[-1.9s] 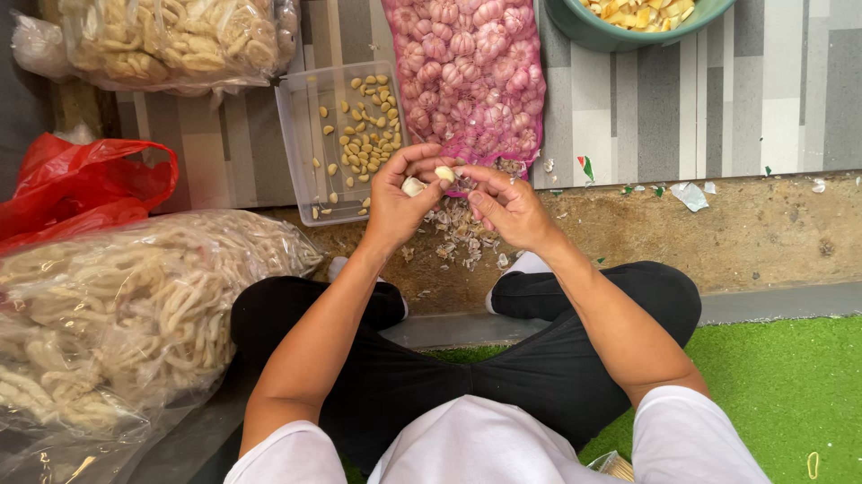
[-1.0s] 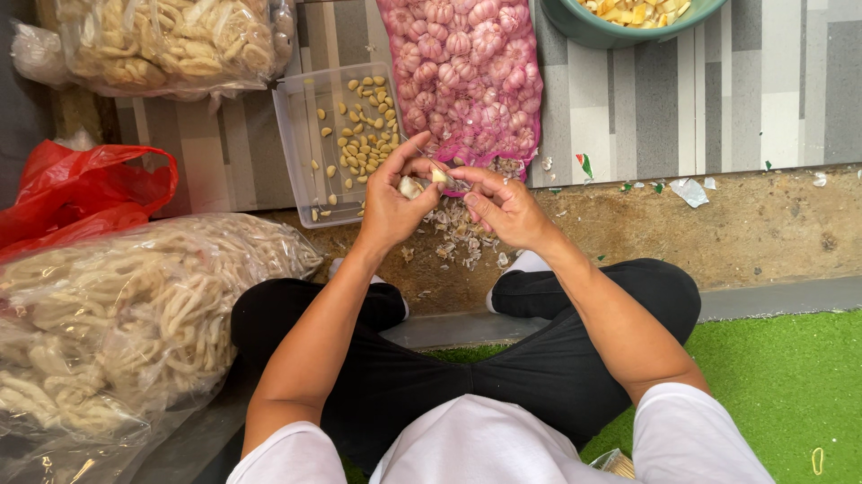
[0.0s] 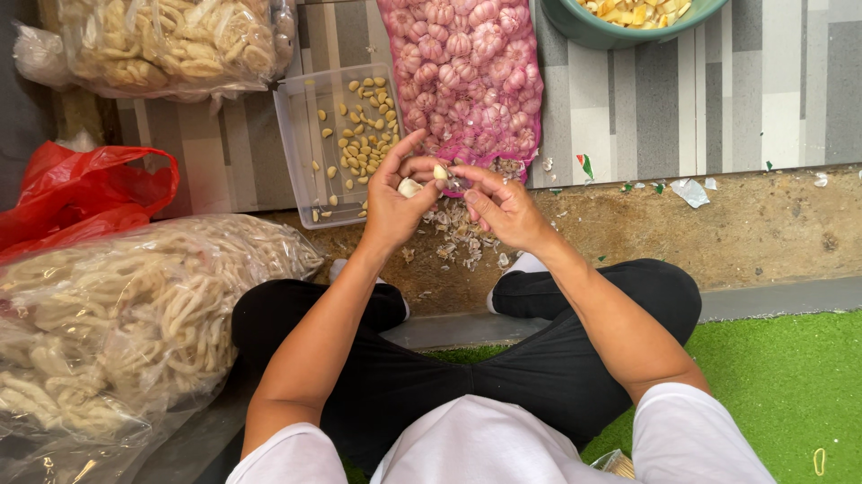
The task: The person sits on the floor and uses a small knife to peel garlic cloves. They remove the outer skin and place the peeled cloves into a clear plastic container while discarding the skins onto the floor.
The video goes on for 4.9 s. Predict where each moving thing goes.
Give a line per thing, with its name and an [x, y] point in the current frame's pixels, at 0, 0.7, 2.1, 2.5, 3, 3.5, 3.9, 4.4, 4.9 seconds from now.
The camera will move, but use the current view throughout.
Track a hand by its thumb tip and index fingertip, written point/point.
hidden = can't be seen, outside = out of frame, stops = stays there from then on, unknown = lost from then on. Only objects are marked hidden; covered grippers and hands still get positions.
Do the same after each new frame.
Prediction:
small paring knife: [454, 184] [460, 177] [477, 200] [467, 187] [450, 167] [455, 171] [457, 166] [455, 178] [458, 178]
partial garlic bulb: [408, 188] [422, 201] [399, 169] [432, 164] [429, 169] [427, 172] [431, 172] [415, 176] [416, 182]
left hand: [441, 181]/[421, 130] [435, 169]/[427, 133] [393, 151]/[397, 140] [442, 171]/[436, 143] [445, 170]/[431, 156] [441, 170]/[444, 152] [431, 161]/[441, 150] [431, 159]/[438, 159] [442, 167]/[444, 155]
right hand: [465, 195]/[453, 167] [472, 192]/[462, 163] [495, 209]/[488, 195] [486, 189]/[473, 155] [464, 192]/[458, 155] stops

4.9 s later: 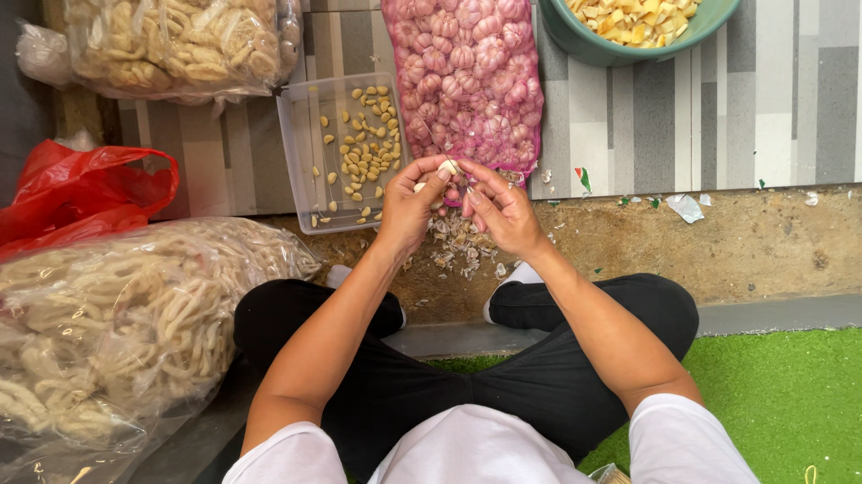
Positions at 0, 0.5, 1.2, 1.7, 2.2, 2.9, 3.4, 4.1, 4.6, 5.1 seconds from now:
left hand: [444, 173]/[447, 161] [449, 175]/[450, 169] [455, 181]/[452, 155] [451, 186]/[449, 155] [455, 187]/[449, 165] [461, 190]/[459, 171] [456, 185]/[453, 163] stops
right hand: [472, 197]/[463, 162] [475, 199]/[465, 166] [476, 197]/[466, 168] [493, 183]/[482, 155] [475, 200]/[463, 171] [477, 200]/[466, 175] [480, 198]/[465, 175] [479, 203]/[466, 175] stops

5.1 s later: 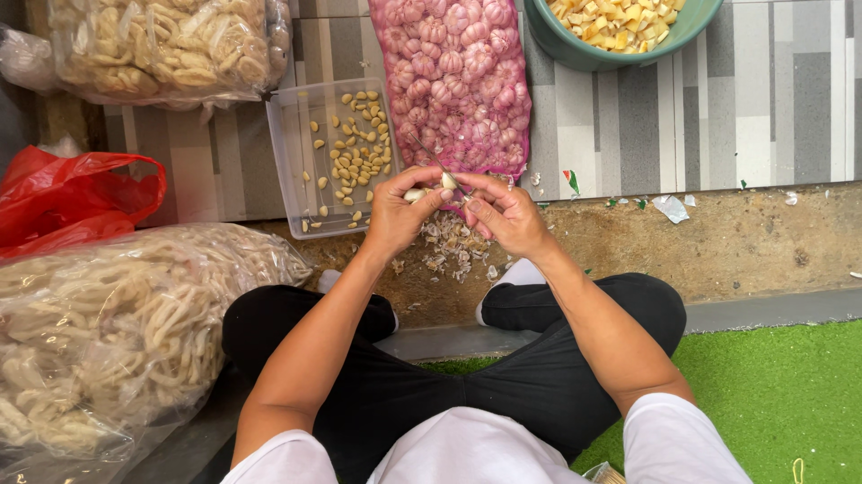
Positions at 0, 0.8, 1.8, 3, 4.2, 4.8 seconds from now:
small paring knife: [461, 192] [461, 196] [455, 182] [461, 174] [460, 187] [458, 186]

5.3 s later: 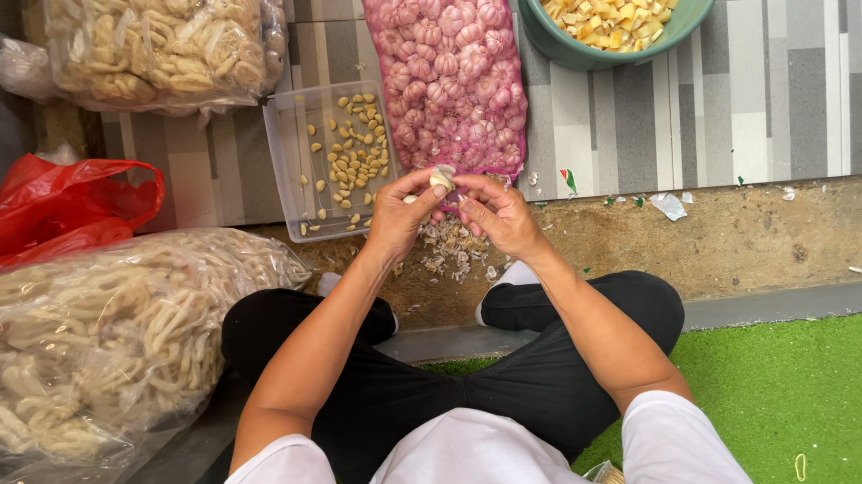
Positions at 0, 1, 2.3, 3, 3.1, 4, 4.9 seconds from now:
small paring knife: [455, 192] [452, 197] [454, 196] [462, 206] [474, 220] [485, 172] [445, 181]
partial garlic bulb: [409, 199] [405, 197] [401, 195] hidden hidden [390, 165] [406, 185]
left hand: [442, 191]/[444, 170] [436, 190]/[439, 172] [430, 186]/[434, 161] [385, 177]/[388, 161] [374, 179]/[365, 153] [394, 176]/[395, 137] [429, 181]/[421, 175]
right hand: [464, 206]/[454, 183] [465, 204]/[452, 178] [466, 204]/[454, 177] [485, 218]/[472, 205] [481, 227]/[471, 214] [500, 187]/[492, 173] [461, 201]/[447, 185]

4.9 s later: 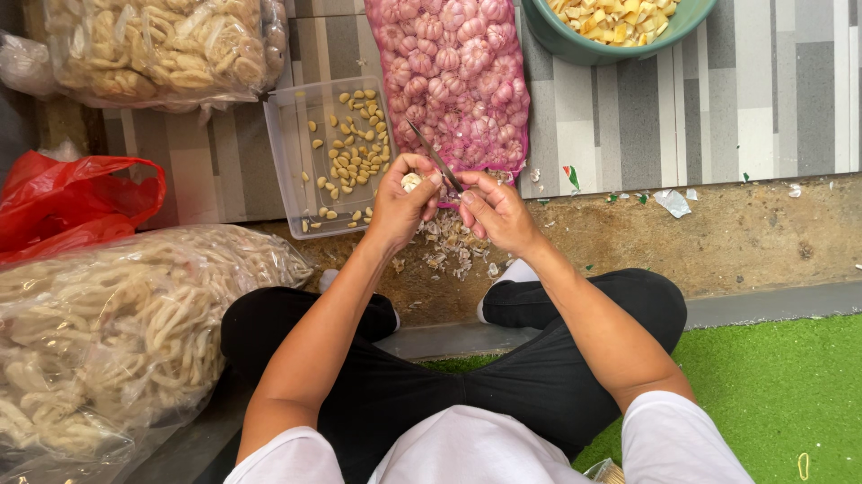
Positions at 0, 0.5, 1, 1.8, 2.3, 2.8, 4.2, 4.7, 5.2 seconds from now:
small paring knife: [450, 177] [449, 180] [445, 186] [444, 189] [445, 186] [447, 190] [481, 176] [480, 183] [457, 191]
partial garlic bulb: [411, 181] [412, 187] [424, 194] [413, 192] stops
garlic clove: hidden hidden hidden hidden [434, 184] [435, 186] [469, 172] [451, 190] [448, 184]
left hand: [434, 178]/[425, 171] [434, 178]/[435, 173] [432, 177]/[437, 167] [435, 182]/[432, 175] [438, 186]/[430, 184] [440, 189]/[428, 189] [443, 192]/[445, 169] [452, 199]/[455, 179] [448, 190]/[446, 177]
right hand: [465, 197]/[452, 181] [467, 199]/[450, 180] [463, 204]/[449, 176] [452, 209]/[449, 169] [450, 208]/[443, 176] [451, 207]/[442, 182] [488, 190]/[477, 169] [485, 191]/[474, 171] [468, 202]/[456, 180]

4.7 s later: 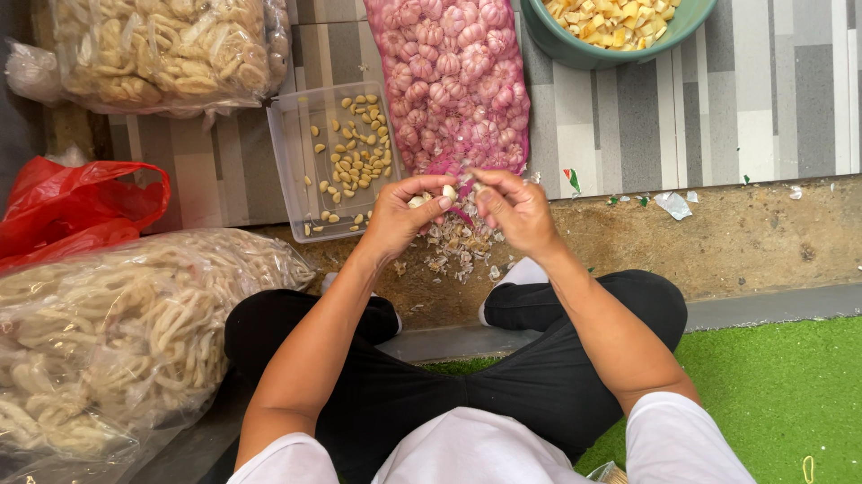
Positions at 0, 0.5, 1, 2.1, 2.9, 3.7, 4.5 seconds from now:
small paring knife: [477, 186] [455, 193] [452, 191] [455, 183] [454, 182] [450, 187] [448, 190]
left hand: [449, 202]/[453, 182] [445, 193]/[443, 180] [442, 190]/[439, 177] [445, 192]/[445, 179] [442, 192]/[442, 179] [436, 190]/[438, 176] [433, 188]/[434, 175]
right hand: [482, 193]/[471, 173] [465, 204]/[453, 183] [463, 206]/[450, 179] [470, 199]/[456, 179] [469, 202]/[453, 178] [467, 211]/[452, 182] [466, 212]/[452, 183]

